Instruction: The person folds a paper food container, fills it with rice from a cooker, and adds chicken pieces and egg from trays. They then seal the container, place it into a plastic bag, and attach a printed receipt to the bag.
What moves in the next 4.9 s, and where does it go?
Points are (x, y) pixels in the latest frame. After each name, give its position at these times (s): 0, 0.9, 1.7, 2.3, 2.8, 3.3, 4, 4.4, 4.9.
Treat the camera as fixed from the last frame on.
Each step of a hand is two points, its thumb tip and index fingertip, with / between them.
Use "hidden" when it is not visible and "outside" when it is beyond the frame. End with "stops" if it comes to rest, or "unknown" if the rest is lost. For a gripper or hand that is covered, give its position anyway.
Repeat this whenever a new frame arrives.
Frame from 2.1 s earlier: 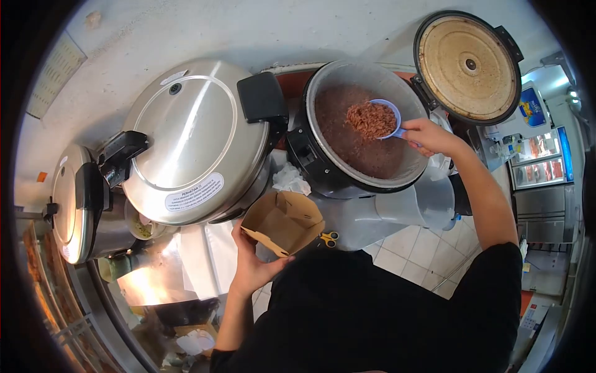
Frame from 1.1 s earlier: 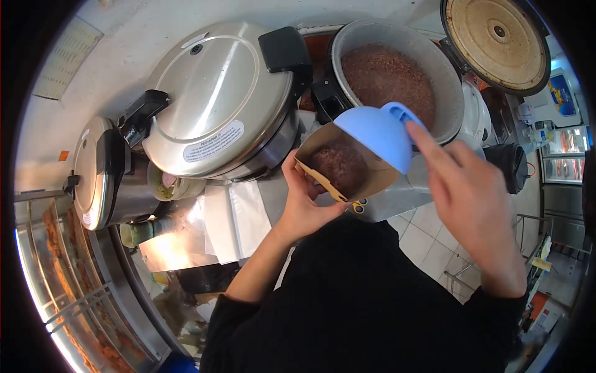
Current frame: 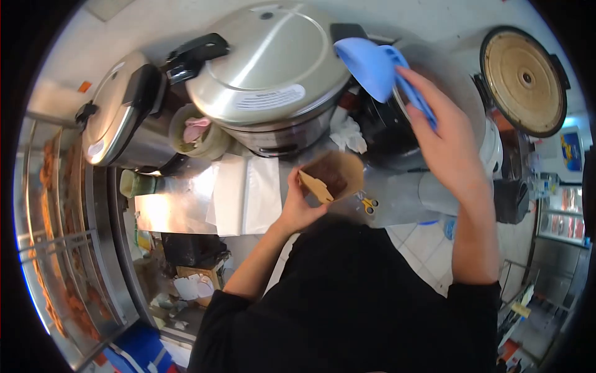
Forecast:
brown paper food container: (332, 177) hidden (445, 295) outside outside outside outside outside outside
blue plastic rice scoop: (377, 71) (279, 42) (279, 42) (279, 42) (279, 42) hidden hidden hidden hidden
round black rice cooker lid: (525, 80) (525, 80) (526, 82) (443, 101) hidden hidden hidden hidden hidden

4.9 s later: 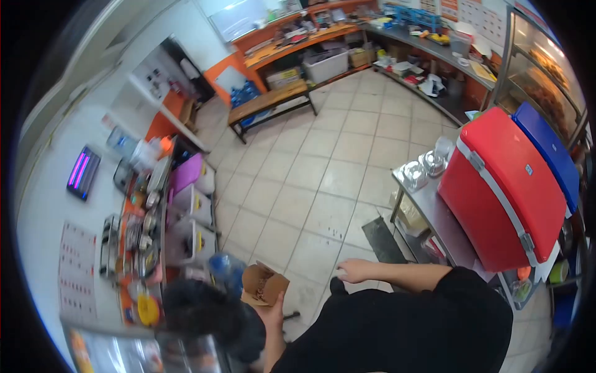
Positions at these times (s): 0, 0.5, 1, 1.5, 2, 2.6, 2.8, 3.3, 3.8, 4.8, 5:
brown paper food container: (264, 284) (308, 104) (344, 70) (399, 44) (431, 40) (440, 49) stops
sliding glass warmer door: hidden (545, 111) (545, 111) (545, 111) (532, 108) (541, 80) stops
crumpled clear plastic wrap: hidden hidden hidden (457, 55) (457, 55) (457, 55) (473, 58) (543, 83) (547, 93) hidden hidden
left hand: (284, 293)/(254, 284) (316, 117)/(299, 108) (343, 80)/(332, 70) (398, 50)/(396, 42) (430, 45)/(428, 39) (435, 53)/(437, 47) (434, 56)/(434, 52) (470, 69)/(469, 69) (478, 62)/(477, 62) (451, 40)/(450, 41) (439, 38)/(437, 38)
right hand: (338, 280)/(339, 271) (360, 166)/(364, 172) (386, 100)/(390, 102) (488, 52)/(491, 46) (527, 62)/(531, 64) (454, 56)/(457, 56) (471, 60)/(475, 59) (543, 78)/(548, 87) (543, 89)/(551, 97) (558, 103)/(560, 107) (556, 92)/(559, 97)

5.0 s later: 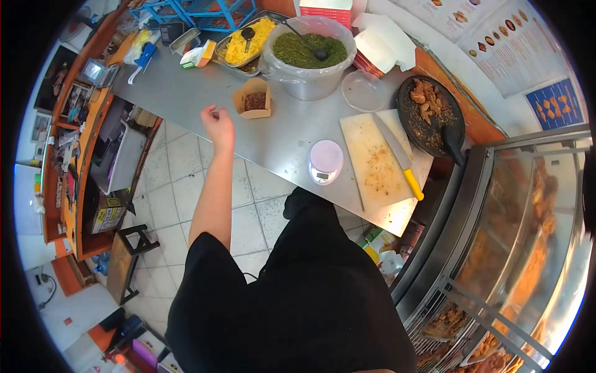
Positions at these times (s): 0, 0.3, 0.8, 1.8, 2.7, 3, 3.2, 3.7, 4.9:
brown paper food container: (252, 99) (255, 100) (270, 110) (263, 106) (183, 106) (174, 87) (172, 79) stops
crumpled clear plastic wrap: hidden hidden (312, 138) (300, 111) hidden hidden hidden hidden hidden
handful of fried chicken pieces: hidden hidden (318, 142) (257, 101) (183, 105) (173, 87) (170, 78) (168, 78) (165, 76)
small black ladle with metal handle: (248, 35) (248, 35) (248, 35) (248, 35) (248, 35) (248, 35) (250, 35) (260, 38) hidden
left hand: (225, 106)/(218, 107) (242, 95)/(234, 87) (252, 109)/(254, 92) (243, 100)/(251, 88) (169, 104)/(170, 99) (162, 91)/(165, 84) (160, 83)/(163, 76) (160, 80)/(164, 74) (205, 232)/(208, 237)
right hand: (493, 360)/(494, 358) outside/(485, 368) (321, 137)/(320, 135) (292, 106)/(297, 109) (251, 42)/(254, 39) (235, 43)/(241, 37) (241, 47)/(250, 44) (249, 52)/(257, 51) (250, 33)/(249, 37)

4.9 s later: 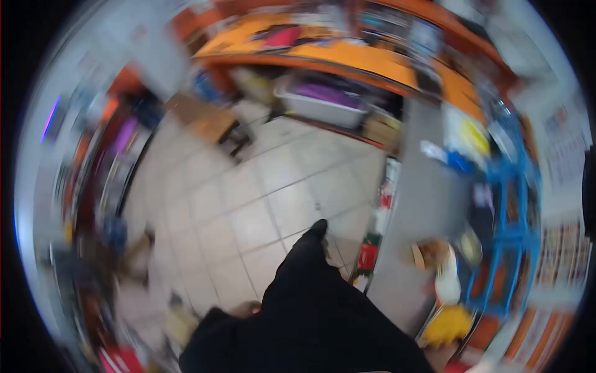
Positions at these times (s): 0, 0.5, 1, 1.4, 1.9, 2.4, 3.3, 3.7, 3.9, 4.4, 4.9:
brown paper food container: (430, 254) (430, 254) (431, 254) (432, 256) (427, 265) (428, 284) (427, 279) (426, 282) (424, 282) (427, 283) (430, 286)
handful of fried chicken pieces: (431, 253) (431, 253) (433, 252) (434, 252) (430, 259) (434, 277) (429, 278) (426, 278) (424, 279) (428, 280) (433, 280)
small black ladle with metal handle: hidden hidden (448, 331) (448, 309) (446, 333) (425, 290) (447, 319) stops
left hand: (263, 299)/(258, 296) (382, 218)/(392, 207) (419, 253)/(450, 239) (421, 249)/(449, 244) (419, 257)/(444, 254) (420, 276)/(446, 273) (411, 285)/(436, 271) (413, 290)/(432, 267) (409, 290)/(429, 266) (413, 290)/(433, 274) (417, 284)/(441, 273)
right hand: (456, 329)/(454, 326) (443, 348)/(443, 345) (442, 339)/(439, 340) (440, 314)/(438, 314) (438, 344)/(437, 340) (411, 306)/(422, 302) outside outside outside outside outside

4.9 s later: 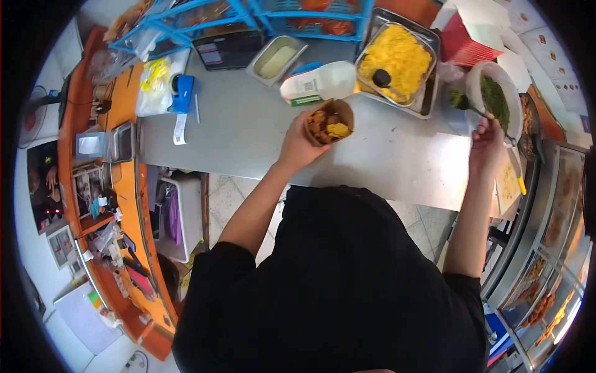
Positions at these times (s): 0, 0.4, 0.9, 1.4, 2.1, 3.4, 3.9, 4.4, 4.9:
brown paper food container: (330, 123) (324, 125) (297, 126) (245, 127) (222, 106) stops
handful of fried chicken pieces: (320, 124) (312, 121) (288, 126) (236, 133) (212, 104) stops
long black serving spoon: (473, 109) (327, 124) (489, 112) hidden hidden hidden hidden hidden hidden
light blue pen: (197, 109) (197, 109) (197, 109) (197, 109) (197, 109) (194, 126) (187, 127) (188, 127) (188, 136)
left hand: (328, 146)/(309, 112) (314, 145)/(303, 107) (299, 152)/(286, 119) (249, 148)/(224, 126) (188, 138)/(189, 121) (178, 153)/(180, 139) stops
right hand: (495, 121)/(487, 113) (331, 126)/(331, 118) (505, 131)/(489, 128) (472, 206)/(468, 200) (287, 276)/(296, 271) (187, 133)/(191, 135) (181, 124)/(182, 122) (181, 125)/(182, 122) (183, 130)/(184, 128)

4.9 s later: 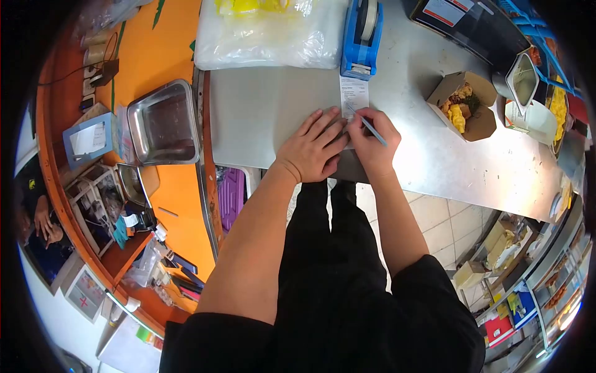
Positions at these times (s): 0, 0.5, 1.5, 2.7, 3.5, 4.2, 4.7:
light blue pen: (372, 130) (377, 127) (389, 136) (372, 85) (372, 85) hidden hidden
left hand: (334, 157)/(347, 137) (334, 158)/(346, 136) (334, 158)/(348, 136) (335, 155)/(348, 135) (340, 163)/(352, 143) (402, 198)/(401, 178) (446, 105)/(437, 95)
right hand: (361, 116)/(365, 113) (365, 115)/(369, 114) (370, 121)/(375, 116) (395, 279)/(398, 277) unknown

